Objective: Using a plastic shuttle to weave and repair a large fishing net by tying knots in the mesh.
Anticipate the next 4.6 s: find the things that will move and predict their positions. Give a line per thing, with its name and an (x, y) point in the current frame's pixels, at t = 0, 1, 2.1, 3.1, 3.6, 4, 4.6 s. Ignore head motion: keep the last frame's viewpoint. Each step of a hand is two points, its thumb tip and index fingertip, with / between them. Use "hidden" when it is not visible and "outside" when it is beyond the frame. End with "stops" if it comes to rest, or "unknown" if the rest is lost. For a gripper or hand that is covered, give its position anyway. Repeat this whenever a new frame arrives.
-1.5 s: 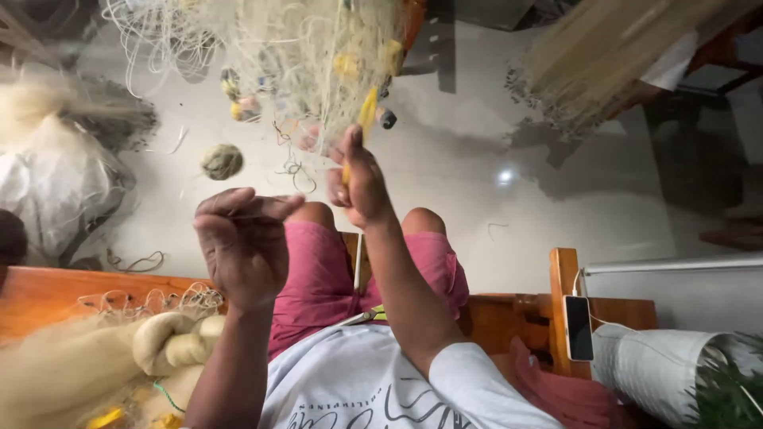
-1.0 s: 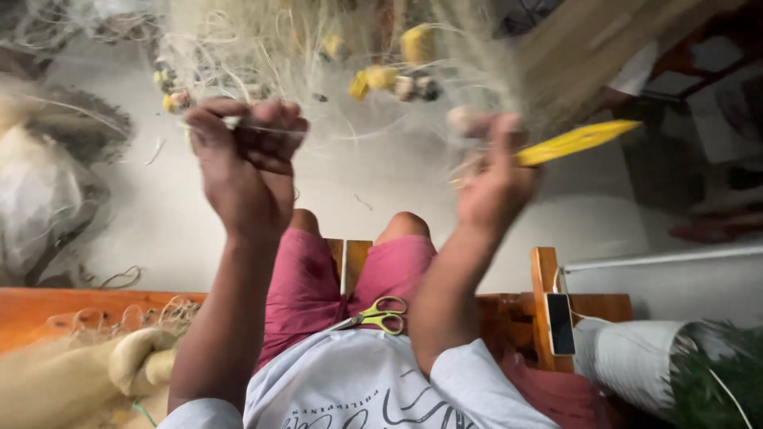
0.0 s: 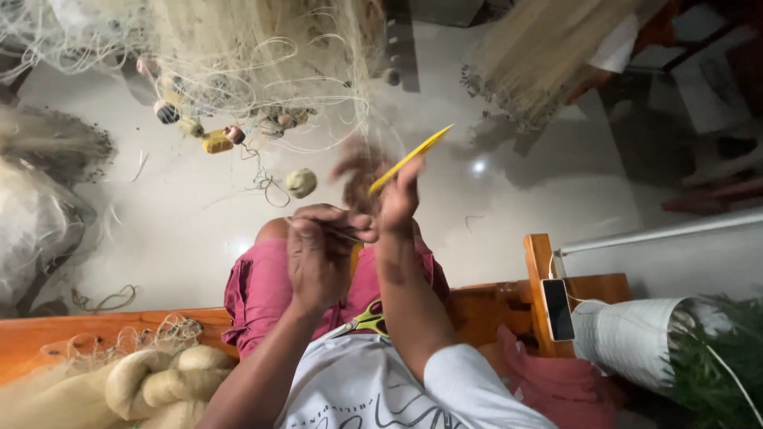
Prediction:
yellow plastic netting shuttle: (410, 158) (518, 207) (523, 200) (512, 168) (470, 155) (445, 189) (432, 209)
translucent fishing net with floats: (256, 60) (269, 74) (269, 74) (249, 48) (240, 53) (231, 52) (218, 46)
left hand: (295, 225)/(332, 216) (303, 183)/(338, 167) (381, 203)/(387, 215) (184, 209)/(197, 209) (140, 213)/(156, 214) (345, 240)/(364, 211) (395, 54)/outside
right hand: (422, 151)/(359, 138) (508, 185)/(493, 172) (516, 177)/(501, 167) (510, 144)/(498, 140) (446, 138)/(428, 131) (431, 163)/(435, 156) (406, 180)/(415, 179)

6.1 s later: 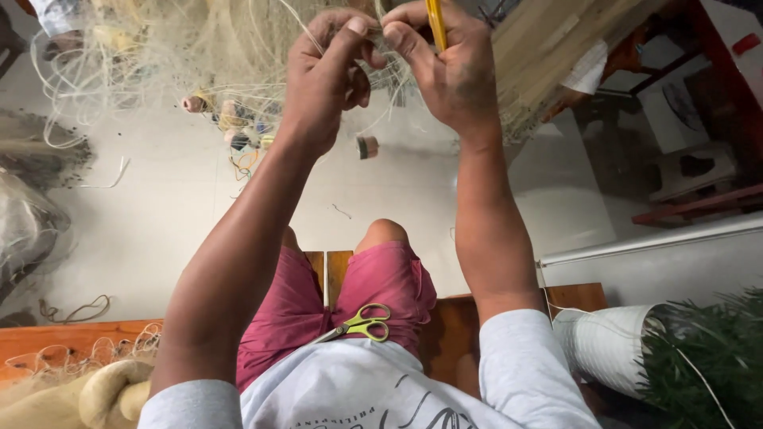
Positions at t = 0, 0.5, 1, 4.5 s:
yellow plastic netting shuttle: (436, 21) (447, 15) hidden (490, 22)
translucent fishing net with floats: (221, 54) (212, 54) (210, 51) (248, 53)
left hand: (361, 21)/(369, 33) (345, 2)/(353, 20) outside/(367, 21) (425, 6)/(393, 33)
right hand: (386, 22)/(385, 29) (413, 6)/(415, 20) unknown

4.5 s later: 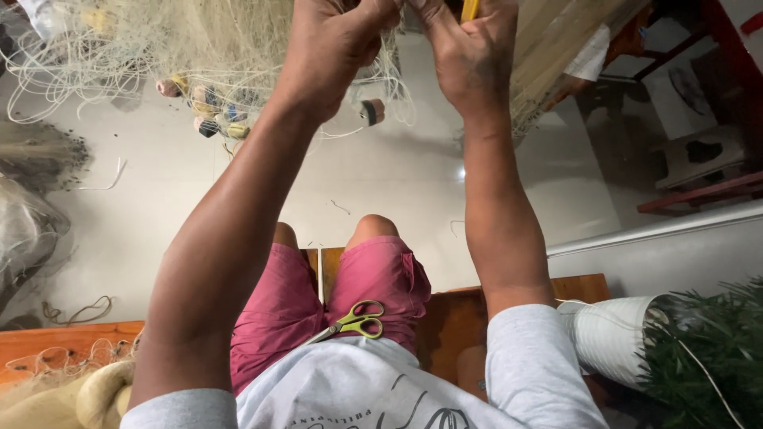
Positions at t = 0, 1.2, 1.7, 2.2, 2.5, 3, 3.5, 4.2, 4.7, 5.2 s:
yellow plastic netting shuttle: (470, 8) (356, 182) (477, 161) (499, 190) (496, 191) (469, 198) (393, 211) (415, 140) (449, 167) (492, 168)
translucent fishing net with floats: (215, 50) (217, 44) (206, 38) (227, 69) (220, 76) (218, 61) (200, 54) (211, 42) (231, 61) (225, 69)
left hand: outside/(366, 24) (304, 218)/(326, 179) (196, 212)/(222, 202) (176, 217)/(201, 207) (154, 225)/(182, 214) (161, 222)/(182, 214) (313, 229)/(339, 191) (28, 269)/(66, 241) (45, 238)/(68, 227) (136, 232)/(152, 221)
right hand: outside/(431, 19) (356, 187)/(322, 170) (478, 135)/(463, 116) (502, 166)/(493, 151) (500, 168)/(492, 153) (472, 178)/(462, 164) (389, 192)/(374, 172) (418, 108)/(408, 85) (437, 141)/(429, 137) (488, 143)/(475, 134)

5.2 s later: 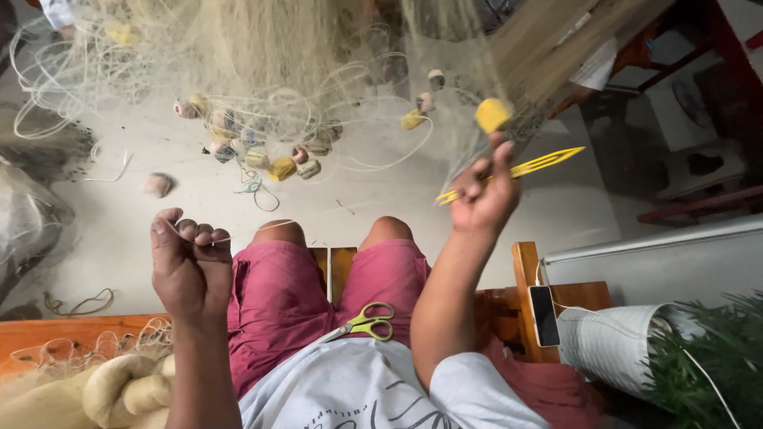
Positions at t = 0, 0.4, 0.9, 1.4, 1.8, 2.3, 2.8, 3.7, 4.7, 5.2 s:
yellow plastic netting shuttle: (513, 173) (549, 163) (506, 167) (415, 191) (392, 194) (399, 120) (483, 115) (405, 192) (532, 190) (536, 203)
translucent fishing net with floats: (256, 66) (247, 68) (267, 66) (265, 68) (274, 64) (273, 63) (258, 57) (252, 55) (245, 60) (248, 69)
left hand: (158, 225)/(173, 214) (148, 231)/(162, 226) (168, 204)/(165, 198) (343, 172)/(342, 160) (355, 192)/(336, 135) (234, 167)/(281, 148) (114, 146)/(153, 126) (318, 174)/(350, 191) (223, 177)/(257, 177) (193, 194)/(225, 178)
right hand: (510, 147)/(497, 139) (546, 136)/(531, 127) (495, 144)/(482, 138) (391, 169)/(381, 162) (368, 174)/(355, 166) (385, 112)/(363, 106) (447, 93)/(451, 98) (413, 183)/(374, 187) (520, 166)/(513, 167) (523, 179)/(524, 177)

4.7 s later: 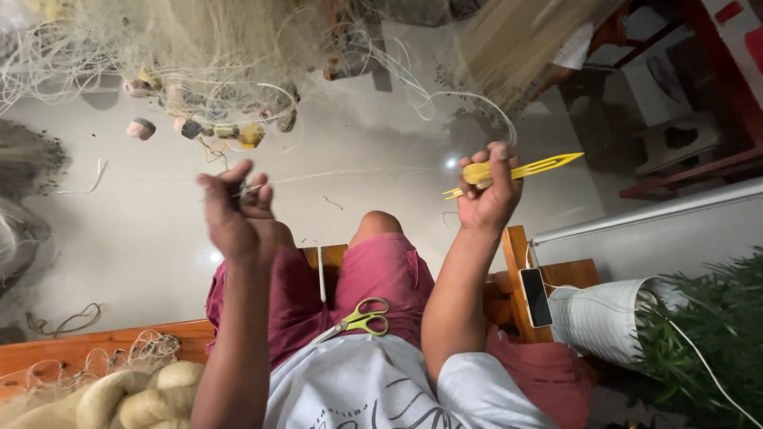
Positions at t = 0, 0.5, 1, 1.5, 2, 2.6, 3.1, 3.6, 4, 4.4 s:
yellow plastic netting shuttle: (517, 173) (522, 185) (506, 209) (449, 207) (408, 129) (490, 163) (412, 217) (427, 140) (490, 158) (484, 173)
translucent fishing net with floats: (215, 54) (219, 63) (250, 76) (231, 68) (198, 57) (223, 71) (228, 72) (216, 68) (223, 48) (230, 57)
left hand: (203, 178)/(238, 176) (172, 198)/(205, 179) (257, 192)/(285, 178) (407, 216)/(391, 180) (258, 261)/(285, 236) (162, 226)/(189, 206) (356, 260)/(369, 211) (190, 280)/(269, 230) (159, 212)/(183, 181) (149, 216)/(169, 194)
right hand: (505, 149)/(497, 151) (509, 162)/(509, 160) (497, 185)/(489, 181) (426, 187)/(419, 181) (435, 99)/(402, 61) (489, 131)/(477, 123) (412, 197)/(395, 193) (454, 103)/(433, 73) (483, 125)/(494, 118) (466, 153)/(478, 139)

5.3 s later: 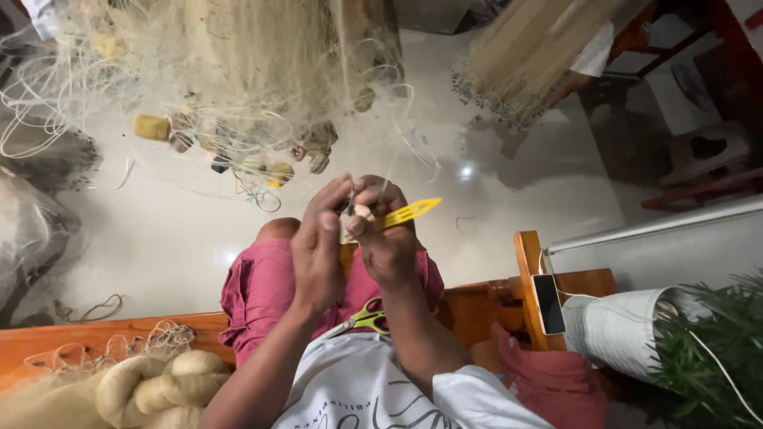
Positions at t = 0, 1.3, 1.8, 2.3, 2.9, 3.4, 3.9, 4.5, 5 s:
yellow plastic netting shuttle: (392, 218) (451, 170) (475, 182) (481, 187) (439, 186) (357, 316) (378, 313) (455, 241) (413, 228)
green-handled scissors: (360, 318) (360, 318) (360, 318) (360, 318) (360, 318) (360, 318) (375, 319) (421, 218) (362, 203)
translucent fishing net with floats: (238, 72) (231, 57) (244, 81) (265, 103) (269, 68) (287, 42) (274, 53) (255, 90) (223, 109)
left hand: (328, 216)/(339, 184) (209, 174)/(230, 172) (264, 201)/(282, 196) (352, 219)/(350, 202) (247, 152)/(266, 152) (202, 120)/(206, 128) (248, 138)/(254, 143) (312, 193)/(298, 202) (326, 195)/(292, 212)
right hand: (352, 216)/(366, 200) (456, 139)/(443, 121) (486, 154)/(476, 138) (494, 159)/(482, 150) (434, 159)/(421, 162) (361, 326)/(354, 315) (384, 324)/(364, 300) (410, 243)/(435, 205) (388, 218)/(395, 191)

